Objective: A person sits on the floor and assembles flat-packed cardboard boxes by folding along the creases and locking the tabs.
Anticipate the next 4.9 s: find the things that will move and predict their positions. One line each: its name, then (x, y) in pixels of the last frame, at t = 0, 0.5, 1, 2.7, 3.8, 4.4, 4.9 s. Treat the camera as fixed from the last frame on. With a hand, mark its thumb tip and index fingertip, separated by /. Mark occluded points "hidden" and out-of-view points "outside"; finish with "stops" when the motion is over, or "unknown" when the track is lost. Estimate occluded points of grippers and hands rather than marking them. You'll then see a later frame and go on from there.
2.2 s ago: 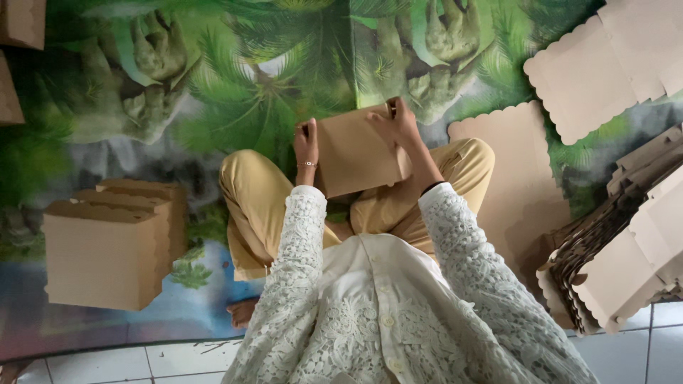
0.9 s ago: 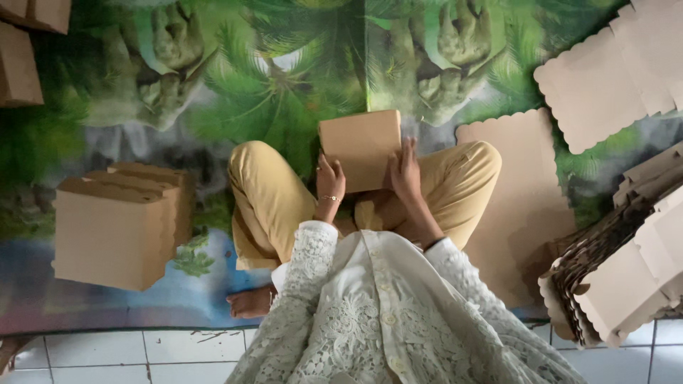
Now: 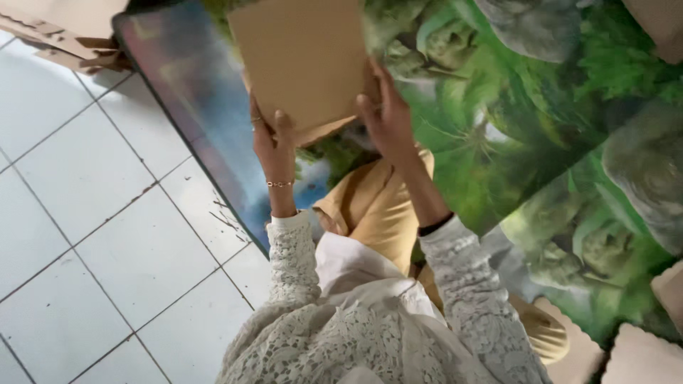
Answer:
assembled brown cardboard box: (302, 62) outside stops
scalloped cardboard box blank: (589, 139) (589, 139) (589, 139) (372, 105) (247, 117) (238, 101) (246, 108)
left hand: (279, 113)/(250, 92) (242, 164)/(215, 171) (310, 202)/(308, 191) (349, 182)/(347, 154) (282, 200)/(282, 170) (260, 160)/(244, 157) (274, 171)/(267, 166)
right hand: (362, 96)/(374, 61) (403, 137)/(410, 112) (447, 203)/(462, 177) (372, 168)/(370, 160) (308, 174)/(288, 165) (293, 150)/(292, 127) (291, 152)/(294, 144)

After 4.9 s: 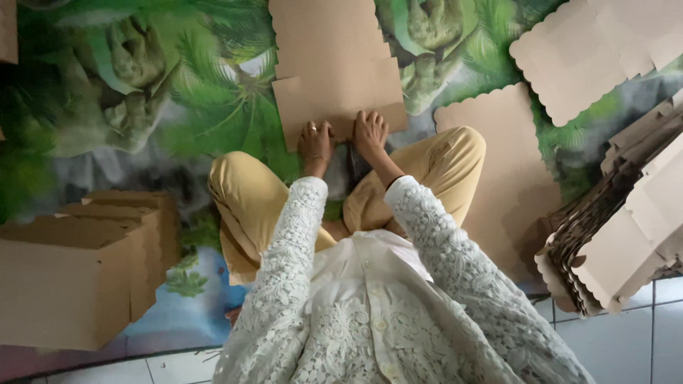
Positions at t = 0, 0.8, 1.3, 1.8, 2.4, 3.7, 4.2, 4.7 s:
scalloped cardboard box blank: (335, 66) (335, 61) (340, 69) (345, 96) (337, 70) (338, 64) (335, 65) (345, 65)
left hand: (332, 141)/(327, 134) (276, 140)/(269, 129) (296, 123)/(298, 106) (331, 130)/(339, 127) (304, 111)/(291, 98) (342, 126)/(328, 111) (312, 133)/(286, 117) (305, 131)/(275, 111)
right hand: (356, 129)/(363, 123) (422, 115)/(432, 92) (364, 140)/(355, 131) (377, 163)/(364, 147) (366, 24)/(361, 29) (351, 122)/(354, 83) (393, 108)/(412, 71) (412, 97)/(415, 85)

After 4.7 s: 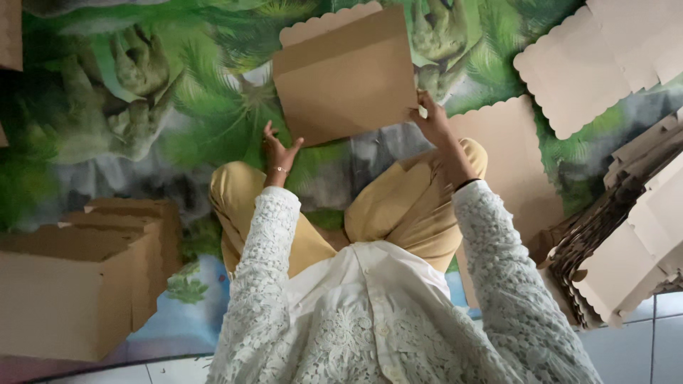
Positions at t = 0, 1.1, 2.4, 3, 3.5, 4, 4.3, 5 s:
scalloped cardboard box blank: (345, 77) (347, 121) (329, 94) (322, 93) (327, 95) (330, 96) (321, 83) (290, 115)
left hand: (304, 142)/(274, 122) (292, 188)/(285, 179) (316, 154)/(312, 142) (332, 157)/(327, 153) (314, 163)/(291, 153) (299, 123)/(274, 123) (289, 94)/(282, 98) (332, 161)/(342, 150)
right hand: (411, 110)/(415, 99) (411, 187)/(432, 170) (369, 136)/(381, 116) (361, 132)/(366, 131) (395, 133)/(401, 112) (411, 118)/(410, 114) (428, 113)/(418, 107) (375, 147)/(365, 136)

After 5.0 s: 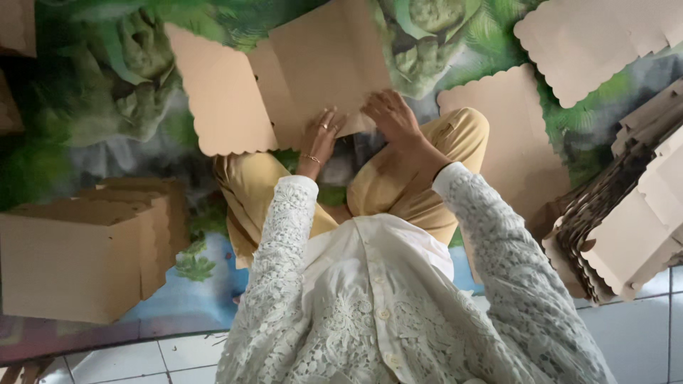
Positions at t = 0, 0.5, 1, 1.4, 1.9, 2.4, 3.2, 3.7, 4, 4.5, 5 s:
scalloped cardboard box blank: (288, 85) (286, 91) (285, 88) (286, 87) (287, 84) (283, 82) (284, 80) (284, 80) (284, 81) (287, 80) (324, 78)
left hand: (331, 131)/(340, 119) (353, 138)/(357, 120) (354, 136)/(365, 114) (346, 128)/(349, 120) (335, 88)/(332, 93) (335, 114)/(330, 106) (327, 117)/(320, 109) (313, 119)/(297, 111) (309, 123)/(293, 114) (316, 134)/(299, 123) (328, 129)/(333, 119)
right hand: (372, 113)/(362, 101) (383, 118)/(375, 104) (382, 117)/(374, 107) (389, 121)/(381, 116) (362, 100)/(363, 87) (355, 105)/(359, 89) (359, 110)/(368, 88) (389, 103)/(403, 82) (389, 104)/(399, 86) (340, 109)/(333, 95) (390, 142)/(373, 118)

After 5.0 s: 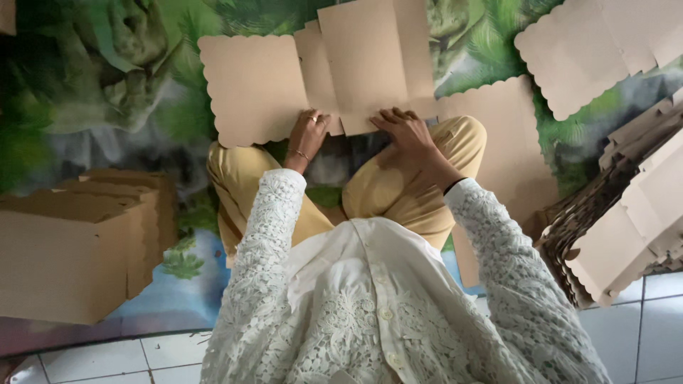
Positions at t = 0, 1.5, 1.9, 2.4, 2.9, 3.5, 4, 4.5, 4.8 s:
scalloped cardboard box blank: (324, 75) (319, 74) (326, 61) (327, 62) (325, 61) (325, 64) (328, 63) (328, 71) (325, 68)
left hand: (325, 126)/(331, 117) (295, 131)/(288, 124) (304, 120)/(305, 118) (309, 129)/(313, 112) (319, 130)/(313, 109) (316, 114)/(313, 109) (317, 107)/(312, 99) (323, 115)/(315, 114) (315, 114)/(313, 108)
right hand: (388, 143)/(372, 118) (318, 124)/(317, 118) (322, 114)/(323, 111) (322, 114)/(320, 111) (325, 108)/(323, 108) (333, 104)/(332, 103) (335, 103)/(338, 91) (330, 112)/(338, 98) (332, 109)/(336, 98)

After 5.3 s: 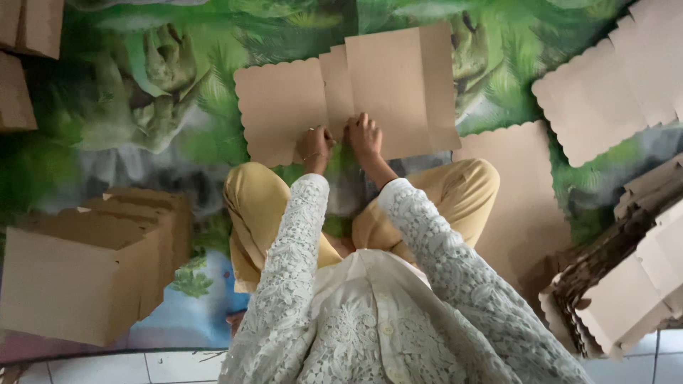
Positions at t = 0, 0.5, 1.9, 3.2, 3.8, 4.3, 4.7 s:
scalloped cardboard box blank: (346, 98) (352, 101) (387, 108) stops
left hand: (332, 134)/(328, 139) (322, 161)/(316, 140) (341, 140)/(339, 138) (337, 160)/(325, 139) (330, 152)/(317, 128) (306, 156)/(282, 131) (295, 159)/(272, 134)
right hand: (352, 134)/(354, 123) (362, 140)/(350, 135) (360, 150)/(355, 138) (343, 154)/(345, 145) (343, 149)/(347, 140) (365, 146)/(373, 130) (375, 154)/(387, 133)

